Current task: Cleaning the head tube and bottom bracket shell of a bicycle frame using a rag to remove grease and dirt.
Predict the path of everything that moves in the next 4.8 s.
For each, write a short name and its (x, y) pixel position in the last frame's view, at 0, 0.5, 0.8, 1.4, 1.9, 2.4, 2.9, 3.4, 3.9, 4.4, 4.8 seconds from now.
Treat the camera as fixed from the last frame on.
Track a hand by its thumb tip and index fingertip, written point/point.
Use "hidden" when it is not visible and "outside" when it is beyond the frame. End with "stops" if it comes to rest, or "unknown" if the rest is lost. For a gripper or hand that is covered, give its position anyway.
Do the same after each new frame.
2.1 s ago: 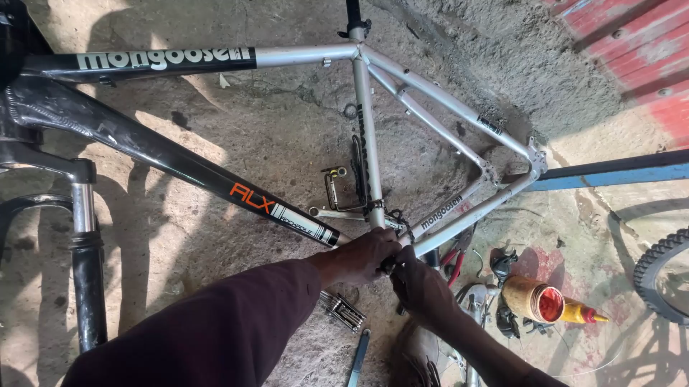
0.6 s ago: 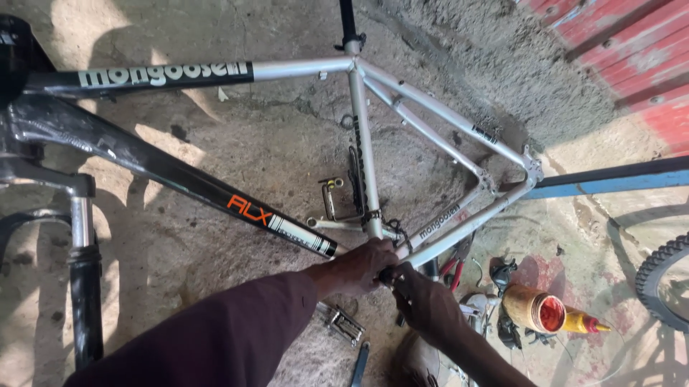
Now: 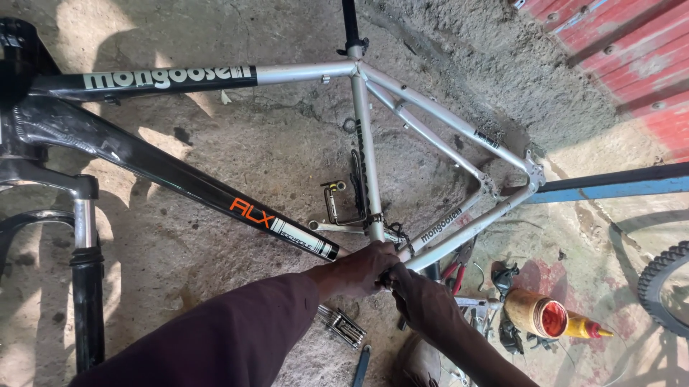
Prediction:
metal ratchet wrench: (396, 291) (395, 331) (409, 294) (395, 291) (394, 290) (391, 283) (392, 333) (405, 295) (396, 292) (391, 281) (396, 331)
right hand: (396, 290)/(392, 277) (401, 279)/(394, 288) (400, 296)/(407, 283) (398, 293)/(390, 277) (398, 293)/(392, 278) (389, 284)/(390, 278) (400, 282)/(393, 289) (396, 291)/(398, 282) (391, 291)/(391, 281) (390, 285)/(397, 277) (405, 282)/(394, 284)

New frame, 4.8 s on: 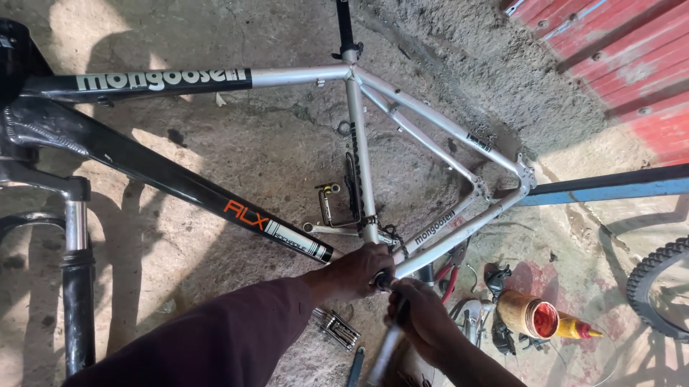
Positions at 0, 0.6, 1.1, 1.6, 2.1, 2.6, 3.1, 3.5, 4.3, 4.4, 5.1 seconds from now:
metal ratchet wrench: (393, 333) (390, 296) (388, 289) (400, 284) (390, 292) (394, 337) (400, 290) (391, 294) (379, 337) (412, 338) (388, 293)
right hand: (402, 285)/(391, 287) (390, 290)/(387, 280) (384, 288)/(389, 284) (393, 281)/(394, 280) (387, 288)/(389, 281) (384, 283)/(388, 281) (393, 288)/(397, 277) (390, 296)/(387, 279) (394, 284)/(386, 289) (395, 282)/(395, 285) (389, 292)/(389, 273)

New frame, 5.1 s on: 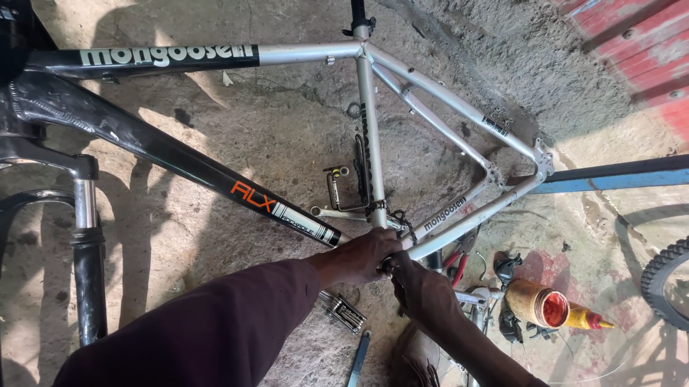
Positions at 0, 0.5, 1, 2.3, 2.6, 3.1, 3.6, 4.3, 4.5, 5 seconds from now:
metal ratchet wrench: (396, 279) (397, 278) (402, 322) (395, 280) (393, 277) (363, 308) (403, 276) (396, 277) stops
right hand: (397, 279)/(397, 259) (391, 267)/(398, 268) (396, 268)/(398, 270) (391, 270)/(391, 266) (388, 274)/(391, 263) (395, 261)/(382, 263) (398, 270)/(399, 262) (393, 271)/(397, 259) (391, 272)/(394, 261) (389, 275)/(391, 261)

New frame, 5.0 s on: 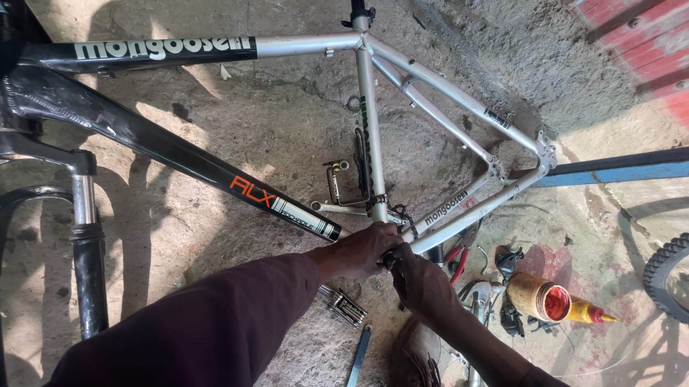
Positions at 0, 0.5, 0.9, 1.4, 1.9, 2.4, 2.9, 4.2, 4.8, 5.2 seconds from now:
metal ratchet wrench: (397, 274) (397, 274) (404, 270) (437, 316) (496, 290) (457, 279) (479, 334) (478, 270) stops
red rag: hidden hidden hidden hidden outside outside outside outside (539, 334) (494, 313)
left hand: (388, 265)/(396, 261) (388, 263)/(398, 261) (384, 266)/(390, 260) (380, 268)/(398, 256) (379, 266)/(401, 248) (386, 267)/(398, 251) (382, 266)/(387, 261) (511, 383)/(526, 351) (464, 338)/(471, 335) (411, 297)/(410, 298)
right hand: (393, 271)/(394, 257) (392, 268)/(392, 255) (391, 265)/(399, 262) (439, 262)/(431, 265) (464, 280)/(477, 279) (449, 280)/(466, 263) (451, 273)/(443, 272) outside (490, 332)/(493, 321) (443, 330)/(436, 323)

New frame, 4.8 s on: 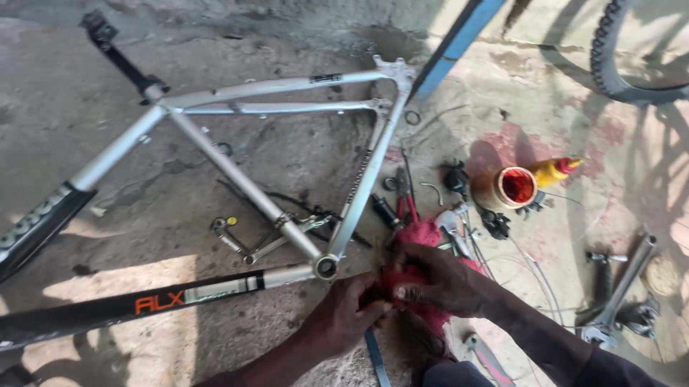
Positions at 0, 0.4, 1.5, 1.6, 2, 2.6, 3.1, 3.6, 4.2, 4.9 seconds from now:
red rag: (423, 274) (388, 277) (400, 265) (401, 264) (400, 269) (395, 268) (392, 270) (386, 272) (386, 273) (395, 275)
left hand: (384, 312)/(393, 303) (326, 306)/(323, 309) (305, 285)/(294, 263) (306, 287)/(294, 263) (304, 287)/(293, 265) (304, 287)/(290, 261) (303, 289)/(290, 262) (302, 291)/(289, 263) (312, 306)/(314, 304) (325, 324)/(310, 315)
right hand: (402, 291)/(401, 279) (373, 312)/(366, 310) (320, 257)/(322, 257) (320, 259)/(321, 257) (328, 271)/(334, 274) (328, 270)/(329, 264) (326, 267)/(327, 269) (323, 303)/(322, 295) (343, 303)/(330, 293) (358, 296)/(346, 279)

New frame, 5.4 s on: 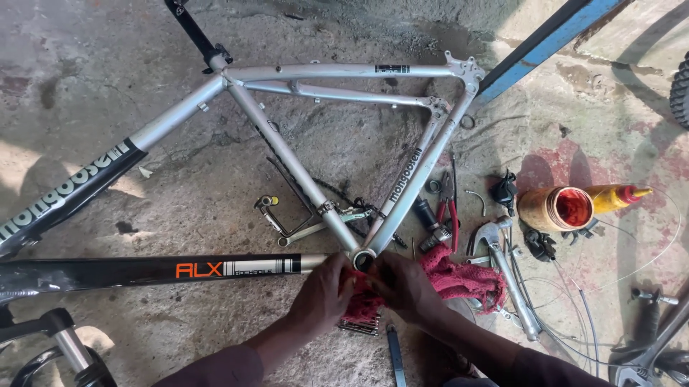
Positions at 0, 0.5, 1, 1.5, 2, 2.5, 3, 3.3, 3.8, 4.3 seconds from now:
red rag: (444, 282) (431, 278) (433, 277) (435, 278) (431, 280) (432, 278) (428, 278) (412, 286) (455, 221) (413, 232)
left hand: (349, 277)/(348, 273) (346, 259)/(346, 257) (348, 279)/(344, 267) (351, 276)/(346, 267) (367, 273)/(349, 262) (350, 267)/(347, 266) (368, 258)/(366, 271) (399, 271)/(413, 262) (386, 264)/(381, 237) (353, 259)/(359, 237)
right hand: (368, 278)/(375, 278) (364, 269)/(369, 273) (365, 286)/(378, 286) (364, 274)/(377, 276) (372, 270)/(380, 268) (367, 282)/(375, 278) (365, 307)/(387, 276) (428, 285)/(425, 269) (451, 182)/(449, 165) (405, 228)/(405, 202)

